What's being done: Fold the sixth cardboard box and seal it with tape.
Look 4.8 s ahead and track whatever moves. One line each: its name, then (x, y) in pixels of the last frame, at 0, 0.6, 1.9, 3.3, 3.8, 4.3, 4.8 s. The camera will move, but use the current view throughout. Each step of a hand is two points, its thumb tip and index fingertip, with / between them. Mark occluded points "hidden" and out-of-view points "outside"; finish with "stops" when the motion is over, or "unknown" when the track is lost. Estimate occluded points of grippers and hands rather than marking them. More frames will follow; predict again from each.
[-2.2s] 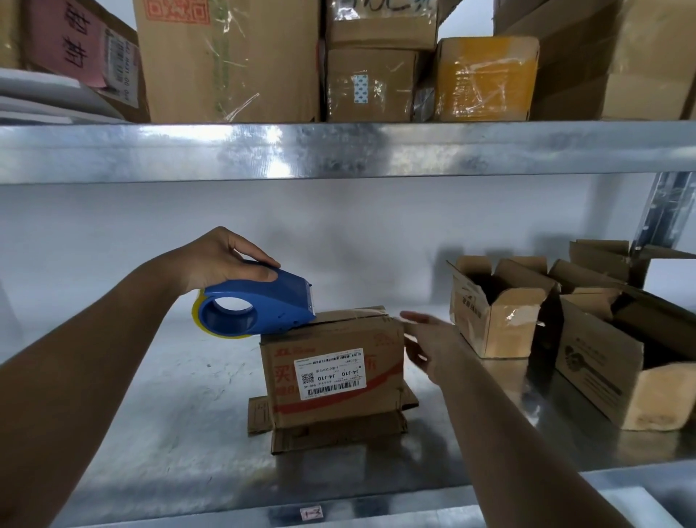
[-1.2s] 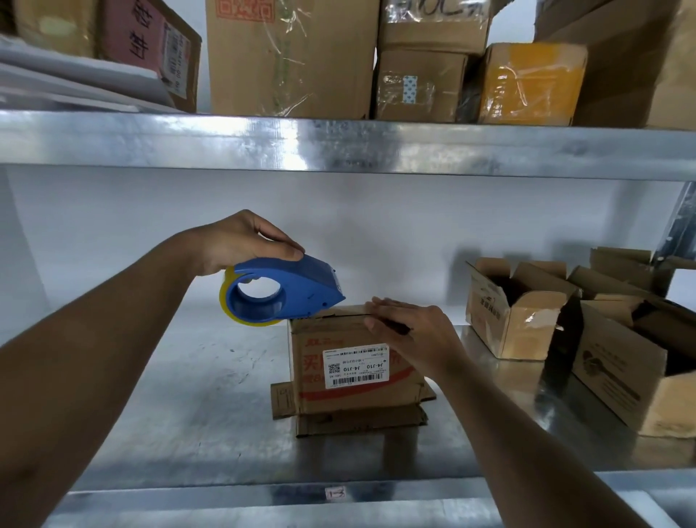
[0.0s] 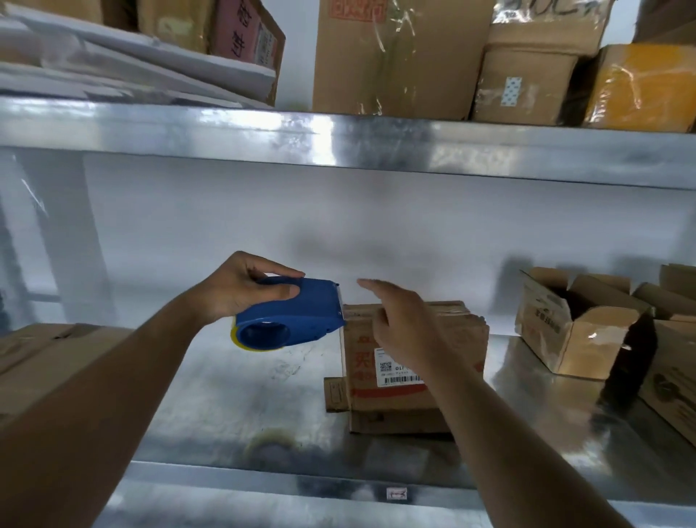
blue tape dispenser: (287, 312) (284, 320) (283, 337) (274, 322) (292, 335) (308, 323) (313, 325)
small cardboard box with red print and shipping label: (411, 367) (410, 368) (405, 369) (378, 356) (381, 371) (397, 380) (397, 380)
left hand: (294, 288)/(302, 273) (280, 294)/(294, 281) (282, 322)/(289, 302) (271, 320)/(274, 289) (281, 326)/(293, 294) (281, 322)/(299, 285) (288, 324)/(308, 290)
right hand: (374, 312)/(362, 279) (360, 315)/(353, 296) (345, 307)/(358, 327) (364, 330)/(356, 308) (395, 351)/(380, 325) (393, 302)/(372, 292) (370, 307)/(366, 294)

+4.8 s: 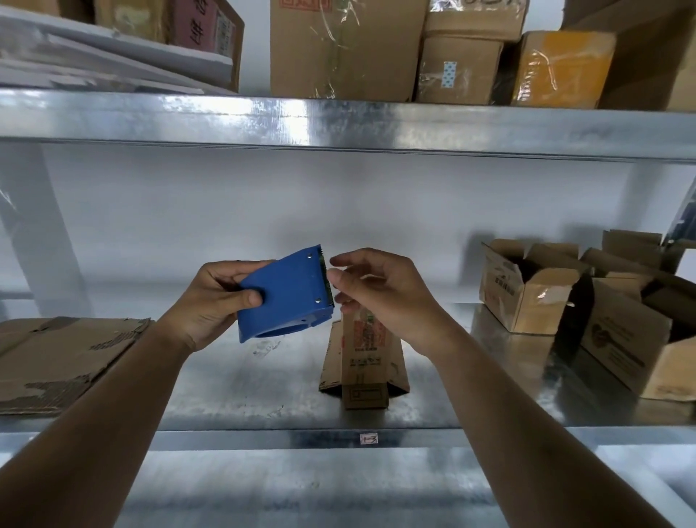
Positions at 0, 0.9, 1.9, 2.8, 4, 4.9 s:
blue tape dispenser: (285, 294) (290, 291) (272, 290) (283, 303) (281, 304) (270, 301)
small cardboard box with red print and shipping label: (364, 339) (364, 339) (364, 339) (364, 339) (351, 322) (348, 323)
left hand: (261, 292)/(279, 264) (272, 291)/(284, 257) (263, 286)/(277, 255) (279, 302)/(290, 275) (274, 303)/(283, 276) (265, 301)/(274, 274)
right hand: (333, 273)/(331, 263) (355, 295)/(351, 281) (414, 301)/(413, 293) (413, 302)/(414, 304) (355, 305)/(351, 287) (332, 301)/(351, 293)

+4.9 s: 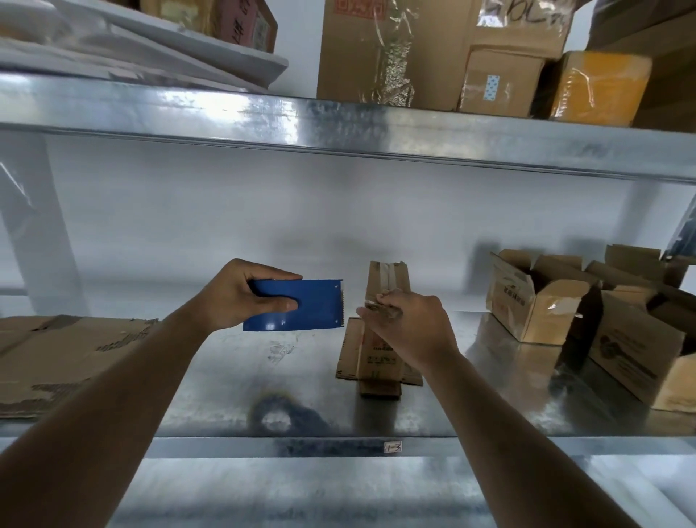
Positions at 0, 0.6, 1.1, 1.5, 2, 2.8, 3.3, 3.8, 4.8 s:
blue tape dispenser: (294, 305) (322, 297) (318, 296) (293, 295) (306, 291) (293, 283) (285, 303) (247, 293) (264, 314)
small cardboard box with red print and shipping label: (383, 329) (381, 330) (378, 330) (374, 328) (371, 325) (387, 340) (405, 346) (368, 343) (341, 344)
left hand: (290, 305)/(298, 278) (322, 297)/(327, 271) (319, 296)/(323, 272) (296, 295)/(299, 276) (306, 293)/(308, 268) (291, 283)/(290, 255) (281, 303)/(279, 273) (240, 295)/(235, 261) (234, 327)/(249, 271)
right hand: (359, 306)/(373, 298) (359, 305)/(371, 314) (357, 309)/(369, 319) (356, 312)/(368, 325) (380, 291)/(378, 297) (446, 317)/(427, 307) (341, 337)/(393, 294) (321, 311)/(353, 288) (332, 291)/(316, 287)

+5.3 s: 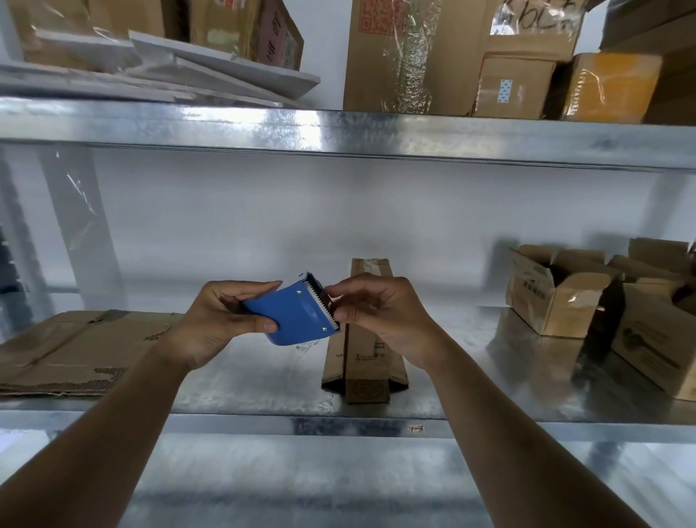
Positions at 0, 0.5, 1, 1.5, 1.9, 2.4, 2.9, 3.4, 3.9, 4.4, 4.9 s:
blue tape dispenser: (293, 311) (286, 313) (288, 309) (298, 307) (301, 308) (293, 293) (289, 286) (290, 292) (295, 294) (291, 300) (284, 300)
left hand: (271, 327)/(279, 284) (262, 327)/(271, 286) (266, 320)/(277, 281) (276, 316)/(290, 279) (283, 313)/(295, 275) (281, 294)/(295, 258) (273, 286)/(292, 254) (281, 289)/(298, 263) (289, 291)/(302, 265) (278, 299)/(293, 274) (277, 298)/(292, 272)
right hand: (336, 315)/(330, 286) (333, 306)/(324, 297) (351, 287)/(337, 258) (344, 287)/(339, 268) (357, 288)/(350, 286) (417, 298)/(392, 282) (429, 297)/(409, 294) (401, 299)/(399, 298) (398, 281)/(390, 268) (369, 310)/(366, 296) (351, 306)/(365, 302)

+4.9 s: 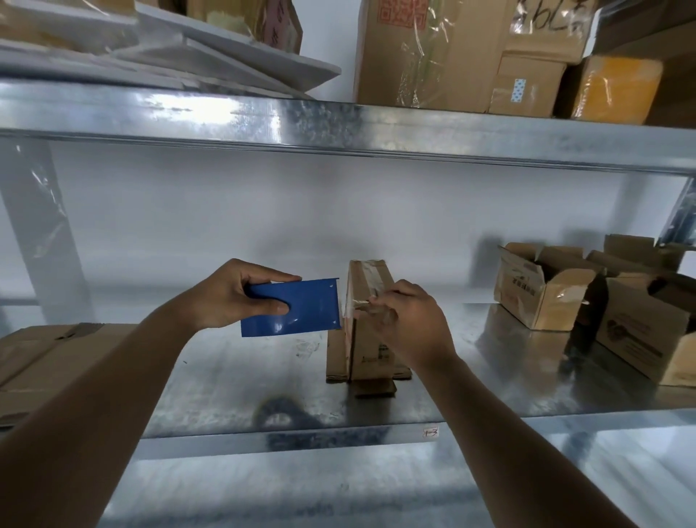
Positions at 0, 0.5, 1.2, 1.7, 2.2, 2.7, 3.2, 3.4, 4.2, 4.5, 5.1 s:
blue tape dispenser: (290, 307) (293, 314) (288, 318) (289, 314) (301, 305) (284, 310) (291, 336) (286, 339) (278, 343) stops
small cardboard box with red print and shipping label: (371, 328) (367, 327) (368, 327) (367, 326) (370, 328) (370, 326) (370, 326) (376, 330) (387, 332) (392, 336) (400, 337)
left hand: (284, 305)/(297, 277) (282, 315)/(295, 285) (277, 320)/(288, 290) (281, 314)/(293, 286) (295, 306)/(306, 278) (277, 312)/(290, 291) (288, 337)/(291, 312) (286, 344)/(287, 315) (346, 285)/(339, 259) (377, 290)/(382, 281) (393, 295)/(396, 292)
right hand: (361, 310)/(372, 305) (353, 307)/(367, 300) (352, 309)/(367, 304) (350, 306)/(363, 295) (350, 307)/(360, 289) (346, 308)/(367, 289) (362, 300)/(373, 292) (392, 303)/(390, 292) (417, 301)/(409, 290) (434, 293)/(424, 278) (437, 303)/(424, 293)

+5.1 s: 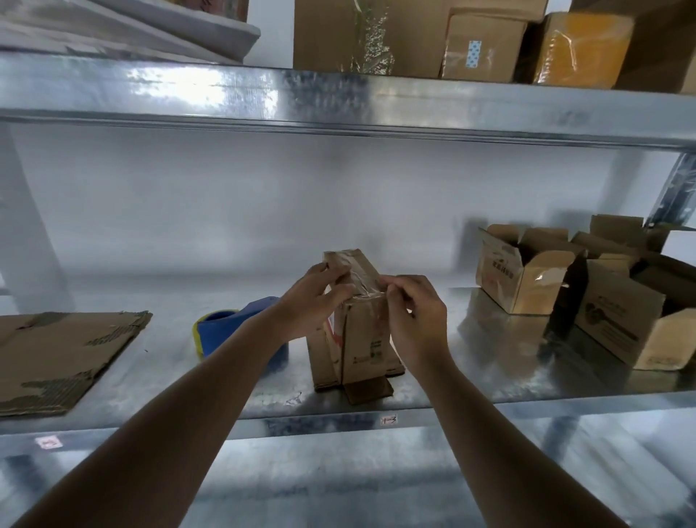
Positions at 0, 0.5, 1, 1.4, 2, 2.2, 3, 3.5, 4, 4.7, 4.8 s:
small cardboard box with red print and shipping label: (357, 324) (357, 324) (360, 325) (359, 326) (361, 326) (362, 326) (374, 331) (370, 340) (385, 330) (417, 318) (409, 318)
left hand: (352, 281)/(359, 277) (353, 278)/(352, 266) (377, 324)/(351, 261) (354, 318)/(348, 268) (361, 299)/(354, 267) (357, 293)/(366, 276) (357, 279)/(373, 271) (348, 285)/(362, 273) (346, 277)/(346, 259) (348, 291)/(355, 280) (343, 287)/(348, 276)
right hand: (397, 288)/(384, 278) (400, 283)/(379, 284) (377, 306)/(384, 281) (401, 307)/(383, 301) (391, 292)/(393, 277) (391, 287)/(392, 273) (411, 272)/(397, 293) (345, 291)/(377, 301) (377, 303)/(384, 272) (362, 298)/(372, 277) (352, 293)/(369, 279)

